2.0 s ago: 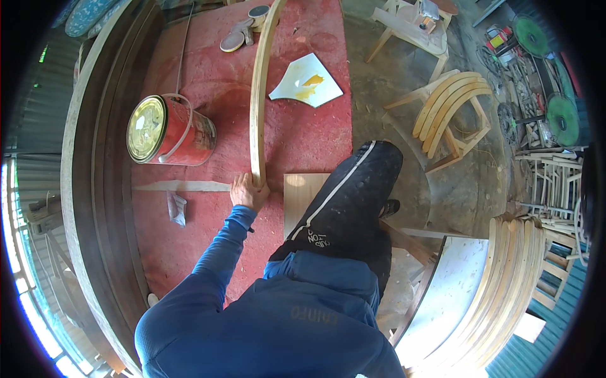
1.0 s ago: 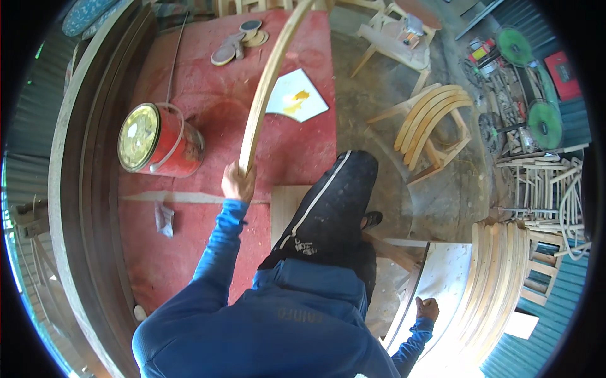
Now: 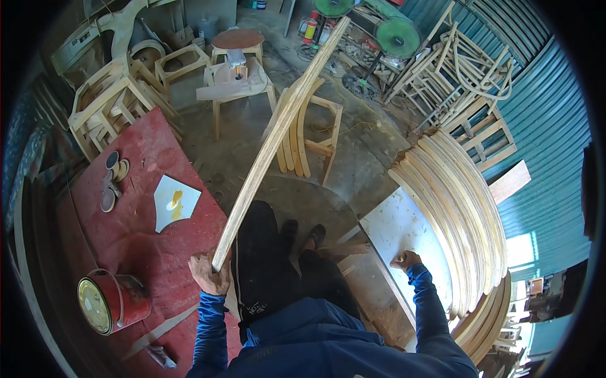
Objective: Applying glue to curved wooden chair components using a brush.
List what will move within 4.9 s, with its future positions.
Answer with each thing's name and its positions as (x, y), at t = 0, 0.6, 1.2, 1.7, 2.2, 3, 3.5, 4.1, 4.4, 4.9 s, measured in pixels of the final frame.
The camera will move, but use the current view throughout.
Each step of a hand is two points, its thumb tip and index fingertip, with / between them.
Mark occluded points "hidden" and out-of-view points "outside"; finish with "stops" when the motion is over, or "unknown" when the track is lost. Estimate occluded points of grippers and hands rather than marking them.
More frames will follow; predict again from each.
curved wooden chair slat: (276, 137) (275, 133) (261, 118) (313, 121) (314, 130) (305, 141) (307, 125) stops
curved wooden chair slat: hidden hidden hidden hidden hidden hidden hidden (447, 212) (462, 226) (458, 246)
putty knife with yellow handle: (398, 262) (396, 261) (397, 261) (395, 268) (397, 276) (402, 278) (406, 277) (411, 276) (410, 272) (405, 270)
left hand: (225, 258)/(215, 250) (224, 262)/(211, 255) (227, 235)/(218, 234) (314, 163)/(313, 167) (320, 168)/(320, 172) (308, 182)/(306, 183) (322, 192)/(320, 196) (418, 182)/(424, 172) (429, 192)/(437, 182) (427, 213)/(436, 206)
right hand: (391, 266)/(403, 262) (390, 266)/(402, 262) (390, 266)/(401, 262) (388, 273)/(398, 267) (390, 279)/(401, 274) (394, 283)/(404, 275) (390, 278)/(398, 272) (388, 274)/(389, 268) (385, 271)/(387, 266) (380, 269)/(382, 260)

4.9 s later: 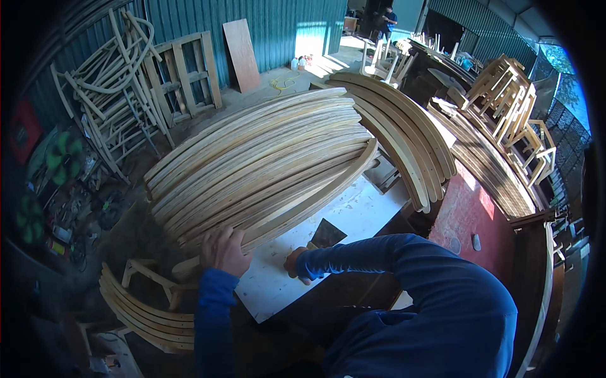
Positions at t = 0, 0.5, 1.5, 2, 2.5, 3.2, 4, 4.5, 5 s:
curved wooden chair slat: (301, 210) (281, 230) outside outside outside outside outside stops
putty knife with yellow handle: (315, 246) (312, 247) (240, 263) (262, 322) (228, 374) outside outside outside outside
left hand: (250, 249)/(241, 233) (287, 377)/(274, 375) outside outside outside outside outside stops
right hand: (311, 281)/(301, 274) (309, 276)/(299, 268) (245, 272)/(236, 269) (233, 337)/(224, 317) (227, 377)/(214, 367) outside outside outside outside

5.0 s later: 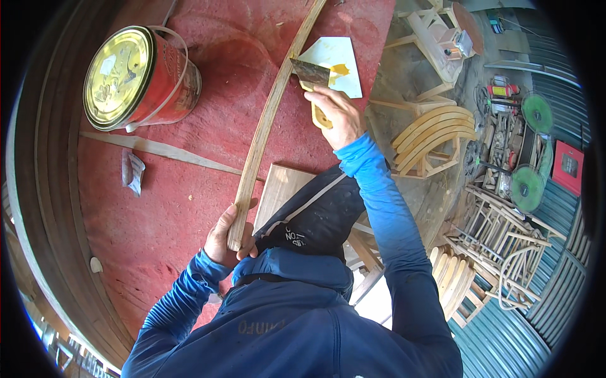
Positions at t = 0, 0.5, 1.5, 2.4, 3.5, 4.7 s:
curved wooden chair slat: (275, 96) (279, 73) (424, 283) (395, 289) stops
putty knife with yellow handle: (315, 87) (344, 90) (384, 327) (385, 317) (388, 324) (409, 326)
left hand: (227, 205)/(257, 203) (244, 206)/(248, 189) (326, 284)/(338, 264) (332, 286)/(333, 269) (332, 283)/(333, 266) (347, 261)/(334, 267)
right hand: (320, 112)/(309, 94) (348, 110)/(345, 94) (379, 343)/(383, 339) (366, 320)/(381, 319) (376, 326)/(388, 326) (409, 329)/(412, 328)

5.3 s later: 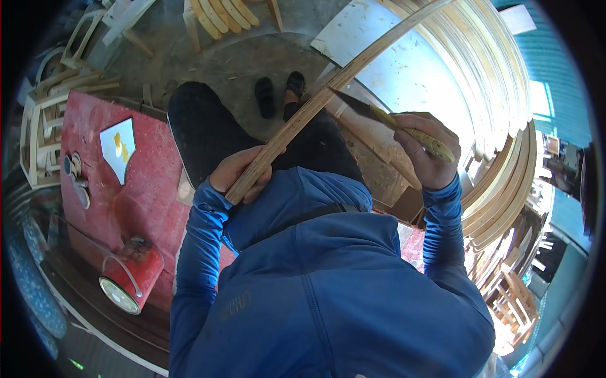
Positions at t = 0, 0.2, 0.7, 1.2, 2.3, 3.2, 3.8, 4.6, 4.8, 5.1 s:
curved wooden chair slat: (348, 71) (344, 79) (347, 54) (343, 24) (365, 46) (362, 68) (361, 65) (372, 56) stops
putty knife with yellow handle: (384, 118) (362, 79) (119, 140) (120, 139) (399, 81) (380, 141) (375, 140) (404, 120) (402, 115) (397, 101)
left hand: (257, 147)/(281, 149) (269, 145)/(287, 156) (273, 138)/(292, 133) (274, 132)/(295, 134) (257, 135)/(278, 133) (297, 114)/(308, 138) (295, 116)/(312, 122) stops
right hand: (400, 132)/(401, 118) (385, 98)/(380, 81) (125, 136)/(118, 138) (125, 136)/(119, 141) (414, 105)/(416, 90) (385, 179)/(381, 157) (383, 176)/(382, 154) (407, 141)/(412, 127) (405, 137)/(410, 123) (394, 132)/(398, 113)

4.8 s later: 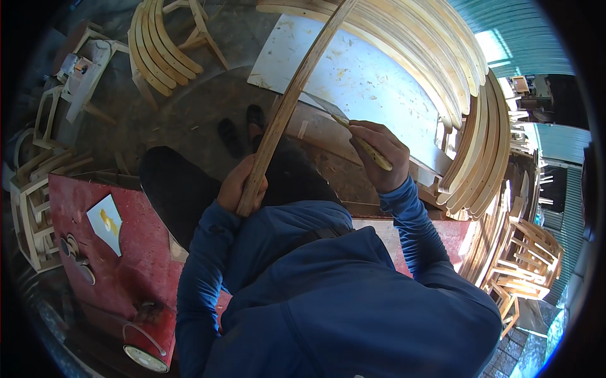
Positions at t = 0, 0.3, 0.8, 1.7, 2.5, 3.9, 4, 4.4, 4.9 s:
putty knife with yellow handle: (344, 123) (336, 111) (333, 113) (340, 129) (315, 133) (305, 100) (305, 136) (340, 95) (341, 94)
right hand: (354, 143)/(354, 129) (343, 141)/(340, 123) (341, 148)/(331, 127) (352, 134)/(349, 117) (330, 158)/(319, 144) (313, 117)/(296, 105) (312, 138)/(296, 126) (341, 116)/(334, 101) (343, 117)/(335, 100)

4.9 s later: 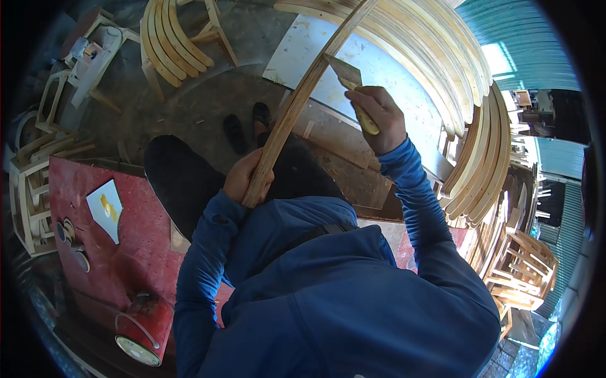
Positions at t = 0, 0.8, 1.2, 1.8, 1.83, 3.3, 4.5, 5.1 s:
curved wooden chair slat: (316, 70) (302, 94) (301, 95) (304, 91) (304, 90) (345, 31) (282, 89) (285, 95)
putty knife with yellow handle: (355, 93) (309, 175) (330, 164) (356, 143) (361, 143) (358, 127) (356, 118) (360, 116)
left hand: (256, 150)/(274, 156) (257, 151)/(277, 151) (256, 148)/(271, 165) (261, 153)/(275, 160) (262, 155)/(276, 156) (264, 166)/(272, 152) (211, 257)/(211, 232) (210, 252)/(213, 229)
right hand: (356, 115)/(350, 98) (335, 204)/(317, 187) (346, 185)/(336, 166) (360, 156)/(355, 142) (363, 152)/(359, 139) (364, 157)/(360, 130) (363, 142)/(361, 121) (364, 141)/(364, 119)

